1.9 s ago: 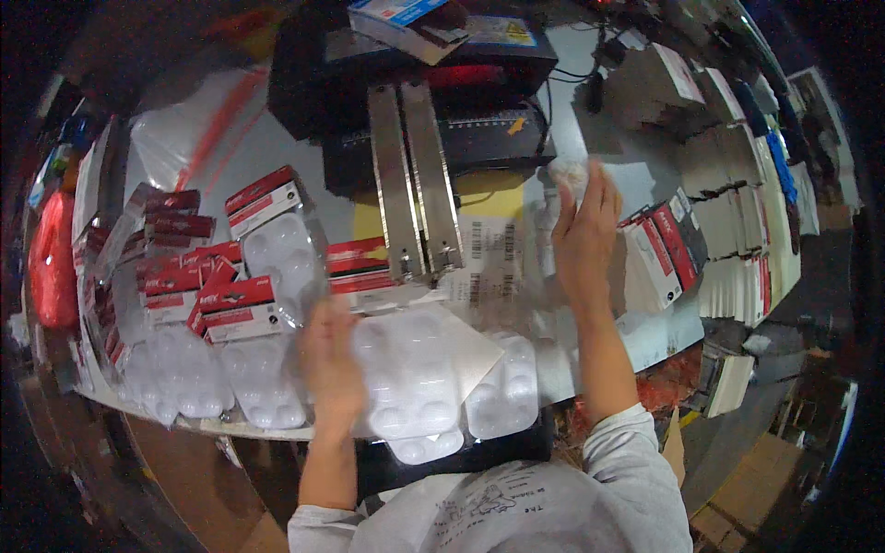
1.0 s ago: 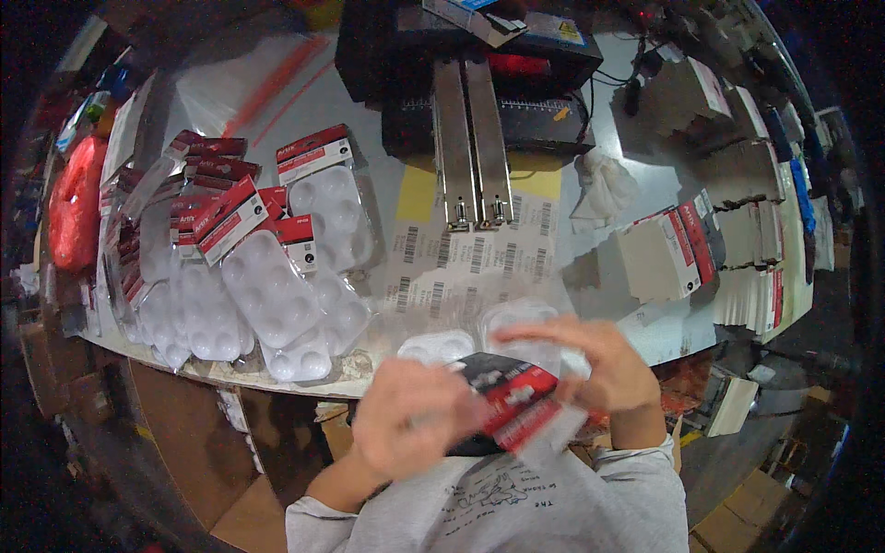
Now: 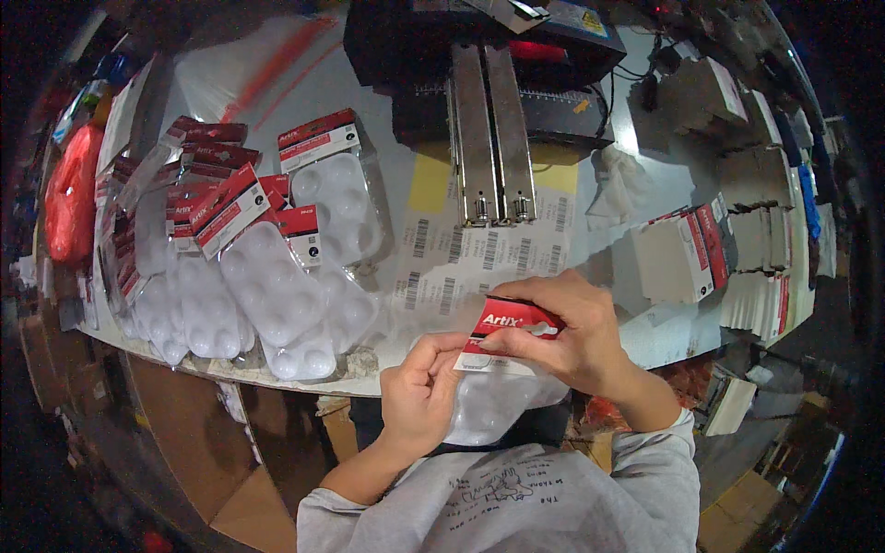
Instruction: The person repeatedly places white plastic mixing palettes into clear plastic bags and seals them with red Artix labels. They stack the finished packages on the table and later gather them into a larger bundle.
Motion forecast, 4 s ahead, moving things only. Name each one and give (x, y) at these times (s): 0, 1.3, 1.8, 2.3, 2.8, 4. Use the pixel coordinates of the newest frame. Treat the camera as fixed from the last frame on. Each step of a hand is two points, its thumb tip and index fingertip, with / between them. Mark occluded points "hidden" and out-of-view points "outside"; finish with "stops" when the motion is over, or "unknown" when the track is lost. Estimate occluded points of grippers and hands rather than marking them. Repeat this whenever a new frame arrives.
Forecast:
white palette in clear bag: (487, 401) (482, 342) (478, 306) (303, 271) (369, 268) (369, 268)
red Artix header card: (509, 336) (471, 247) (461, 209) (274, 197) (363, 181) (363, 181)
white palette in clear bag: hidden hidden (468, 373) (468, 373) (468, 373) (492, 381)
red Artix header card: hidden hidden hidden hidden (705, 235) (517, 313)
left hand: (459, 356)/(460, 344) (424, 274)/(434, 289) (419, 236)/(425, 257) (341, 259)/(306, 203) (361, 316)/(325, 282) (470, 337)/(465, 336)
right hand: (499, 345)/(517, 293) (537, 275)/(532, 283) (539, 237)/(534, 233) (689, 239)/(724, 203) (686, 236)/(719, 206) (519, 313)/(522, 288)

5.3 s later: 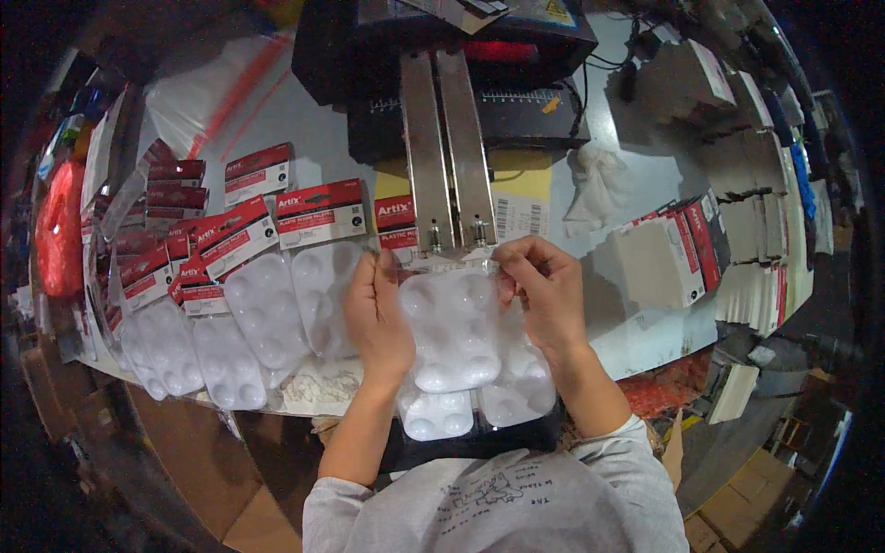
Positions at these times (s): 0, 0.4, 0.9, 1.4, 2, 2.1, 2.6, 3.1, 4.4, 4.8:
white palette in clear bag: (451, 329) (351, 340) (279, 340) (279, 340) (279, 340) (279, 340) (279, 340) (279, 340) hidden hidden
red Artix header card: (429, 228) (321, 244) (263, 263) stops
white palette in clear bag: (517, 384) (517, 384) (509, 378) (469, 411) (479, 407) (461, 398) (450, 347) (448, 333) (267, 339) (267, 339)
red Artix header card: hidden (698, 240) (727, 265) (496, 329) (488, 333) (457, 310) (432, 250) (426, 228) (229, 262) (229, 262)
white palette in clear bag: hidden hidden hidden hidden hidden hidden hidden (514, 375) (506, 365) (477, 413)
red Artix header card: hidden hidden hidden hidden hidden hidden hidden hidden (715, 253) (498, 326)
left hand: (381, 260)/(395, 277) (289, 276)/(285, 259) (477, 337)/(460, 332) (461, 366)/(461, 363) (439, 354)/(434, 364) (415, 338)/(414, 356) (387, 284)/(397, 293) (384, 256)/(396, 269) (462, 333)/(445, 332) (460, 366)/(460, 357)
right hand: (506, 256)/(498, 265) (653, 224)/(683, 195) (681, 241)/(717, 215) (491, 330)/(508, 308) (527, 288)/(520, 283) (530, 304)/(520, 300) (501, 279)/(493, 288) (503, 259)/(494, 263) (677, 238)/(720, 224) (482, 339)/(505, 305)

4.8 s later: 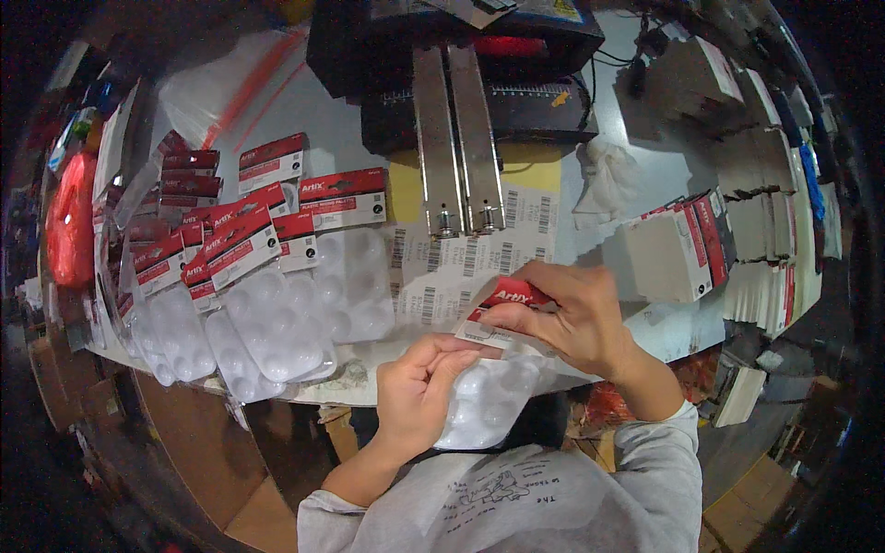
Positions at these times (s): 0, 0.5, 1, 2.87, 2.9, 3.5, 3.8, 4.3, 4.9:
white palette in clear bag: (484, 401) (475, 395) (464, 370) (341, 306) stops
red Artix header card: (506, 312) (490, 320) (453, 270) (324, 220) stops
white palette in clear bag: hidden hidden (537, 363) (502, 362) (502, 361) (511, 355) (501, 377) (460, 394) (459, 337)
red Artix header card: hidden hidden hidden (523, 290) (522, 291) (517, 270) (502, 287) (452, 305) (446, 239)
left hand: (469, 353)/(469, 344) (453, 341)/(449, 344) (403, 299)/(418, 312) (471, 325)/(469, 316) (471, 325)/(469, 316) (457, 304)/(464, 315) (441, 326)/(448, 331) (399, 334)/(408, 338) (397, 273)/(406, 290)
right hand: (490, 325)/(514, 293) (497, 321)/(508, 291) (518, 299)/(511, 313) (517, 294)/(528, 271) (517, 295)/(528, 274) (569, 292)/(573, 288) (566, 319)/(563, 330) (522, 335)/(514, 342) (519, 275)/(510, 282)

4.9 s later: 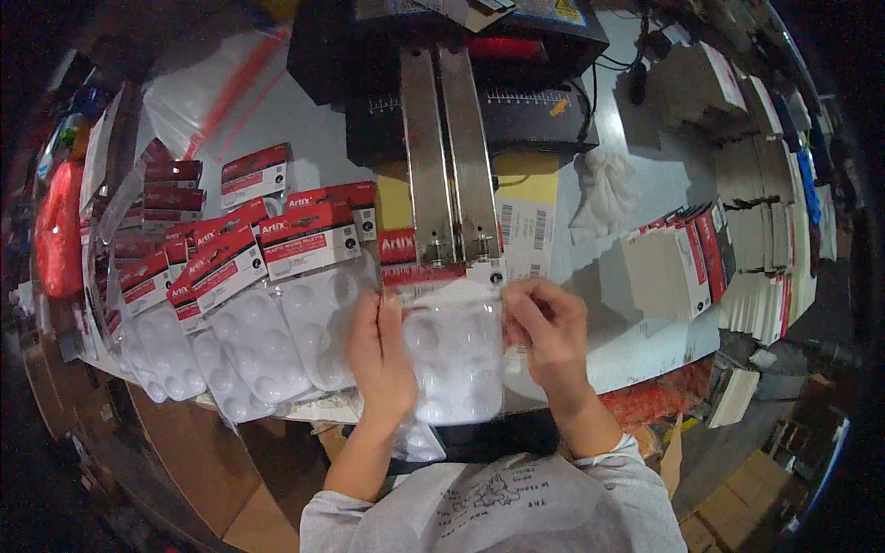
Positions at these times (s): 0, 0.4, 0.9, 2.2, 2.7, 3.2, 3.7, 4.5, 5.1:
white palette in clear bag: (451, 362) (452, 343) (343, 313) (343, 313) (343, 313) (343, 313) (343, 313) hidden hidden
red Artix header card: (437, 259) (433, 234) (323, 223) (323, 223) (323, 223) (323, 223) (323, 223) hidden hidden
white palette in clear bag: (419, 442) (419, 442) (419, 442) (474, 400) (458, 388) (452, 360) (448, 365) (265, 301) hidden
red Artix header card: hidden hidden (708, 241) (495, 329) (448, 294) (440, 264) (435, 255) (263, 210) hidden
left hand: (386, 295)/(396, 310) (382, 274)/(389, 284) (358, 420)/(326, 416) (431, 354)/(432, 357) (394, 324)/(407, 338) (389, 285)/(400, 303) (381, 283)/(389, 295) (317, 281)/(302, 240) (596, 425)/(637, 381)
right hand: (513, 297)/(504, 303) (521, 275)/(510, 278) (694, 261)/(722, 226) (511, 334)/(523, 313) (511, 318)/(505, 327) (506, 281)/(498, 289) (517, 268)/(505, 280) (685, 448)/(689, 448) (498, 531)/(496, 532)

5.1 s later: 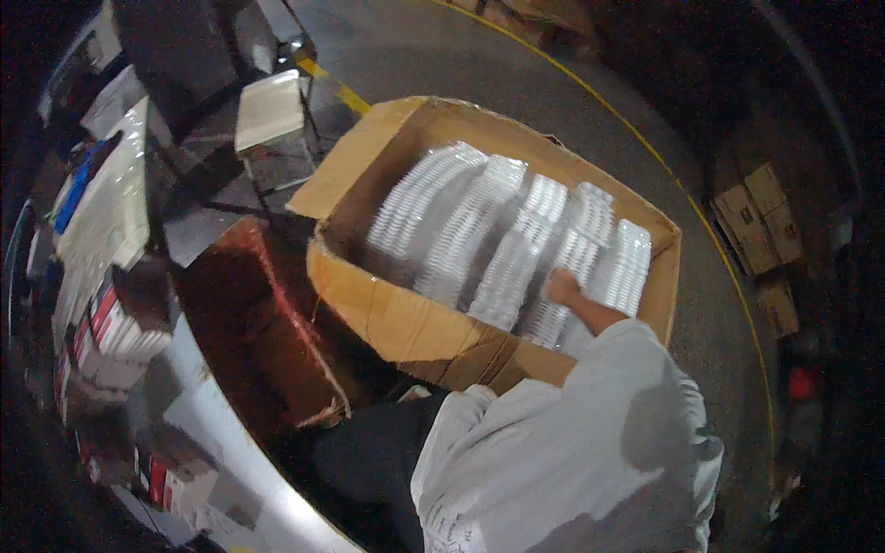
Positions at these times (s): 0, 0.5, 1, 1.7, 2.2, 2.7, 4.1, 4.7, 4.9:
stack of bagged white palettes: (592, 214) (592, 214) (583, 216) (559, 199) outside outside outside outside outside
left hand: (290, 498)/(243, 490) (402, 384)/(370, 377) (452, 354)/(423, 351) (408, 374)/(395, 361) outside/(317, 522) outside outside outside outside
right hand: (549, 284)/(552, 281) (580, 259)/(595, 218) (589, 233)/(593, 198) (556, 228)/(575, 196) (383, 541)/outside outside (311, 547)/(276, 530) (167, 462)/(133, 440) (172, 466)/(131, 448)

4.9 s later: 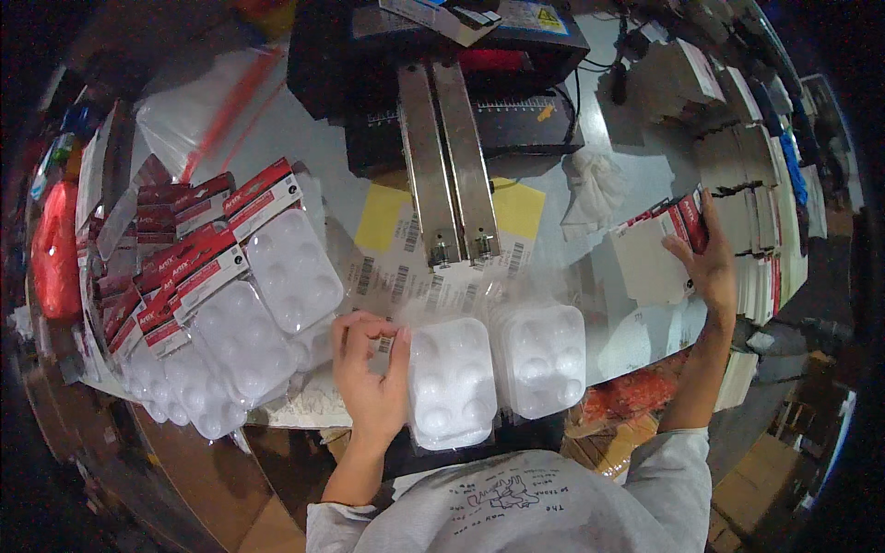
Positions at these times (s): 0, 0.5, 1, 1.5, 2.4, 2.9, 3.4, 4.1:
white palette in clear bag: (451, 377) (467, 406) (483, 406) (478, 408) (454, 342) (280, 352) stops
red Artix header card: (689, 221) (697, 234) (499, 325) (489, 334) (427, 239) (247, 278) stops
white palette in clear bag: hidden hidden hidden hidden hidden (448, 404) (453, 413) (473, 430)
left hand: (402, 335)/(385, 332) (433, 353)/(447, 340) (458, 360)/(460, 355) (455, 356)/(449, 355) (390, 278)/(396, 296) (302, 335)/(274, 329) (415, 388)/(410, 391) (446, 384)/(460, 371)
right hand: (669, 236)/(706, 192) (676, 232)/(703, 207) (489, 326)/(516, 302) (499, 350)/(521, 318) (505, 263)/(497, 271) (682, 250)/(715, 211) (671, 254)/(705, 215) (668, 243)/(702, 222)

